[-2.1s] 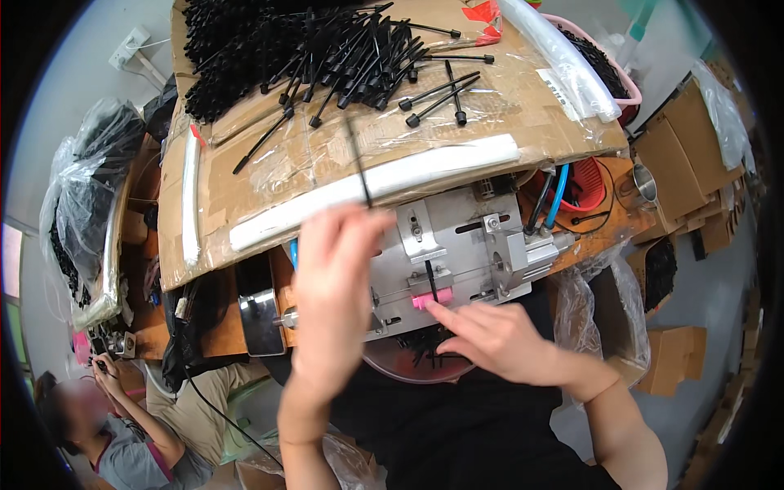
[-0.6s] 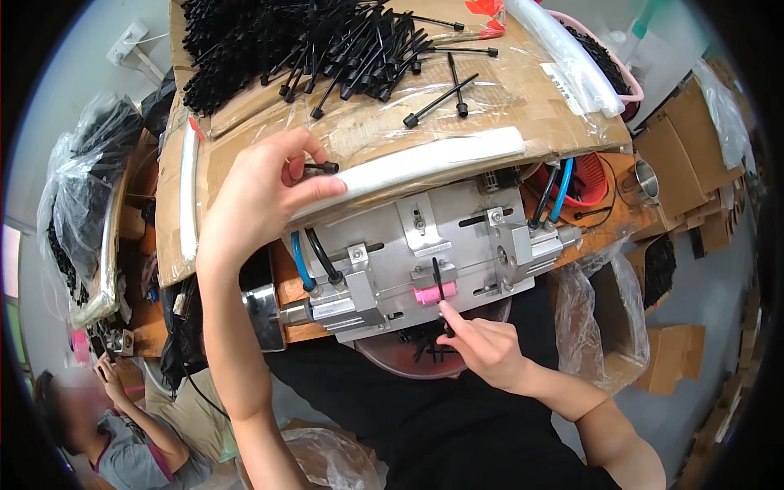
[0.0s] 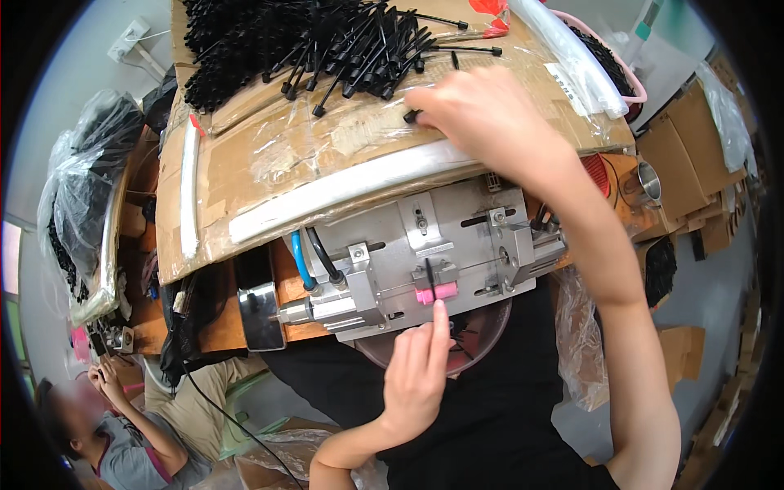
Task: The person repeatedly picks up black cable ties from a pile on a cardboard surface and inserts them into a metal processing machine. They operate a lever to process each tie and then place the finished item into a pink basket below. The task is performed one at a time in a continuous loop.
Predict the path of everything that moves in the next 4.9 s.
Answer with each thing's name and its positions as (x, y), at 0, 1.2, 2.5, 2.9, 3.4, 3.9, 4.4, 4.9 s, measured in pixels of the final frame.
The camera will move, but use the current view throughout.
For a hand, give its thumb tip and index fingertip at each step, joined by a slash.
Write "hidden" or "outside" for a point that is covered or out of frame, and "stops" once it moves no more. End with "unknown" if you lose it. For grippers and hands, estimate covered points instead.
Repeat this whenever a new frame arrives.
black cable tie: (416, 114) (434, 291) hidden hidden hidden hidden hidden hidden
black cable tie: (454, 61) (454, 61) (436, 286) (437, 293) hidden hidden hidden hidden
black cable tie: (331, 92) (326, 124) hidden hidden hidden hidden hidden hidden
black cable tie: hidden hidden hidden hidden (392, 116) (356, 174) (433, 270) hidden
black cable tie: hidden hidden hidden hidden (457, 114) outside (603, 97) (436, 288)
black cable tie: hidden hidden hidden hidden hidden (415, 94) (415, 94) (400, 105)
left hand: (445, 343)/(441, 300) (329, 133)/(329, 118) (427, 354)/(409, 305) (357, 197)/(361, 143) (392, 130)/(386, 106) (340, 266)/(353, 226) (445, 327)/(440, 284) (402, 140)/(404, 116)
right hand: (426, 112)/(420, 97) (457, 296)/(440, 254) (441, 338)/(436, 300) (471, 227)/(446, 180) (462, 119)/(449, 108) outside (638, 178)/(622, 134) (449, 338)/(441, 301)

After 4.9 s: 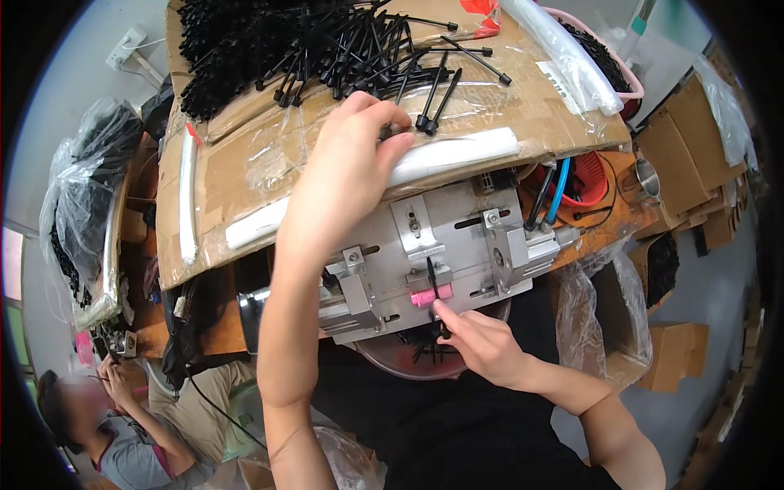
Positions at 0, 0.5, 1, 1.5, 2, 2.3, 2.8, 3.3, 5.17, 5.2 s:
black cable tie: (394, 108) (303, 199) (430, 274) (432, 291) hidden hidden hidden hidden hidden hidden
black cable tie: (432, 92) (432, 92) (432, 92) (430, 201) (425, 283) (424, 274) hidden hidden hidden hidden
black cable tie: (445, 100) (445, 100) (451, 112) (448, 97) (448, 97) (448, 97) (448, 97) (444, 118) (435, 300) (435, 300)
black cable tie: (475, 60) (475, 60) (475, 60) (468, 57) (542, 31) (567, 125) (432, 282) hidden hidden hidden
black cable tie: hidden hidden hidden hidden hidden hidden hidden hidden (393, 272) (409, 278)
left hand: (397, 143)/(400, 118) (349, 255)/(347, 234) (434, 342)/(436, 286) (430, 123)/(438, 106) (439, 341)/(431, 302) (435, 331)/(431, 289) (418, 348)/(403, 299) (371, 98)/(381, 81) (411, 328)/(396, 279) (430, 341)/(416, 295)
right hand: (448, 339)/(439, 302) (444, 148)/(452, 123) (454, 101)/(449, 87) (489, 79)/(498, 65) (561, 66)/(542, 50) (543, 236)/(555, 191) (441, 335)/(435, 294) (463, 109)/(441, 101) (487, 177)/(482, 144) (495, 103)/(494, 83)

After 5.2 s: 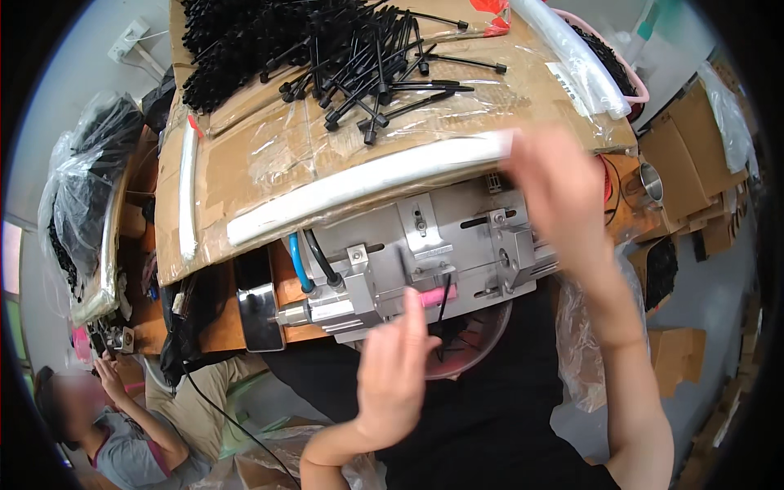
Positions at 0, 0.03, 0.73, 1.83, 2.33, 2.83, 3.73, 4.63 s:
black cable tie: (405, 269) (421, 276) (446, 292) hidden hidden hidden hidden hidden
black cable tie: (469, 61) (469, 61) (558, 209) (447, 297) hidden hidden hidden hidden
black cable tie: hidden hidden hidden (372, 100) (573, 113) (440, 285) hidden hidden
black cable tie: hidden hidden hidden hidden (273, 185) (280, 160) (443, 273) hidden
left hand: (421, 327)/(409, 276) (438, 341)/(428, 294) (355, 170)/(366, 126) (433, 346)/(424, 293) (452, 332)/(444, 286) (259, 198)/(262, 188) (451, 336)/(449, 288) (308, 187)/(304, 162)
right hand: (506, 176)/(503, 142) (516, 102)/(517, 82) (534, 266)/(541, 244) (372, 113)/(366, 99) (545, 209)/(547, 164) (446, 336)/(442, 293) (510, 315)/(522, 262) (390, 103)/(381, 95)

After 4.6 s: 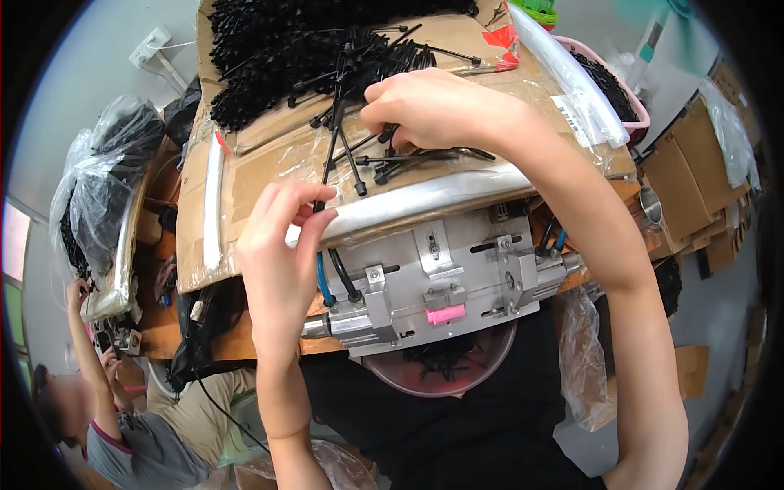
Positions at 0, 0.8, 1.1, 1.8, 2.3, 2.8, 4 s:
black cable tie: (331, 153) (439, 294) (455, 318) hidden hidden hidden hidden
black cable tie: (387, 132) (578, 139) (466, 305) (445, 310) (451, 305) (485, 334) hidden
black cable tie: hidden (405, 179) (428, 173) (328, 225) (321, 291) (437, 298) hidden
black cable tie: (350, 159) (350, 159) (350, 159) (350, 159) (350, 159) (350, 159) (336, 179)
left hand: (326, 215)/(324, 193) (450, 347)/(445, 307) (362, 189)/(379, 171) (320, 289)/(318, 266) (357, 342)/(329, 310) (454, 349)/(445, 311) (365, 190)/(360, 178)
right hand: (398, 138)/(391, 130) (579, 220)/(582, 200) (475, 357)/(469, 325) (482, 242)/(475, 219) (457, 335)/(468, 334) (480, 370)/(481, 384) (424, 123)/(441, 117)

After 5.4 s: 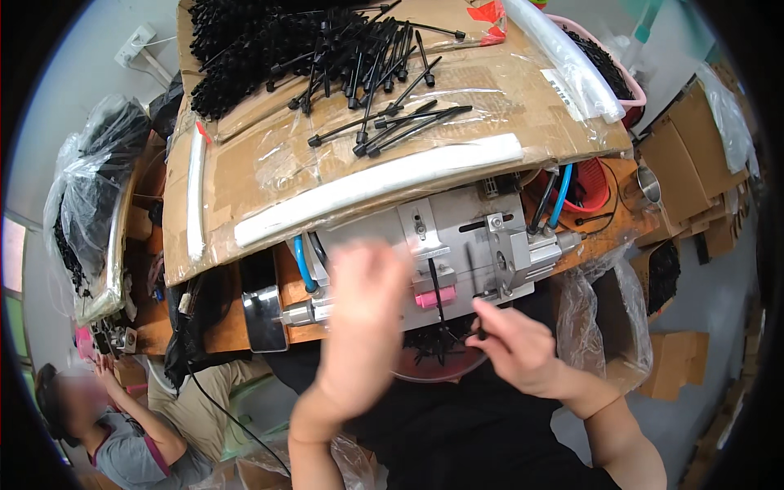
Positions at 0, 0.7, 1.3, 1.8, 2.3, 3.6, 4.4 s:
black cable tie: (345, 127) (405, 276) (435, 300) (435, 300) (435, 300) hidden hidden
black cable tie: hidden hidden hidden (398, 25) (527, 6) (435, 282) hidden
black cable tie: hidden hidden hidden hidden (403, 134) (374, 145) (434, 276)
black cable tie: (424, 59) (424, 59) (424, 59) (424, 59) (424, 59) (424, 59) (528, 26)
left hand: (391, 281)/(411, 246) (417, 343)/(411, 296) (411, 303)/(424, 251) (355, 162)/(361, 145) (374, 217)/(371, 142) (337, 163)/(336, 158) (434, 342)/(438, 293)
right hand: (473, 340)/(477, 299) (411, 148)/(404, 134) (431, 86)/(430, 81) (401, 30)/(398, 28) outside (443, 343)/(435, 301) (548, 71)/(537, 69)

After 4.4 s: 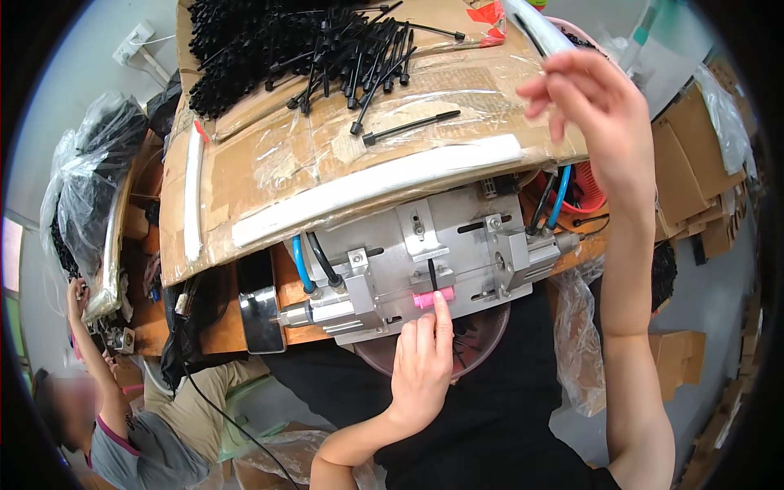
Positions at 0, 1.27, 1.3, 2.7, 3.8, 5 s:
black cable tie: (412, 126) (430, 276) (431, 274) hidden hidden hidden
left hand: (433, 341)/(437, 292) (437, 341)/(435, 292) (437, 339)/(435, 290) (434, 341)/(438, 291) (433, 350)/(433, 302) (298, 179)/(305, 159)
right hand: (547, 76)/(537, 75) (508, 293)/(515, 247) (509, 292)/(518, 248) (601, 47)/(587, 27) (463, 351)/(477, 292) (413, 89)/(404, 84)

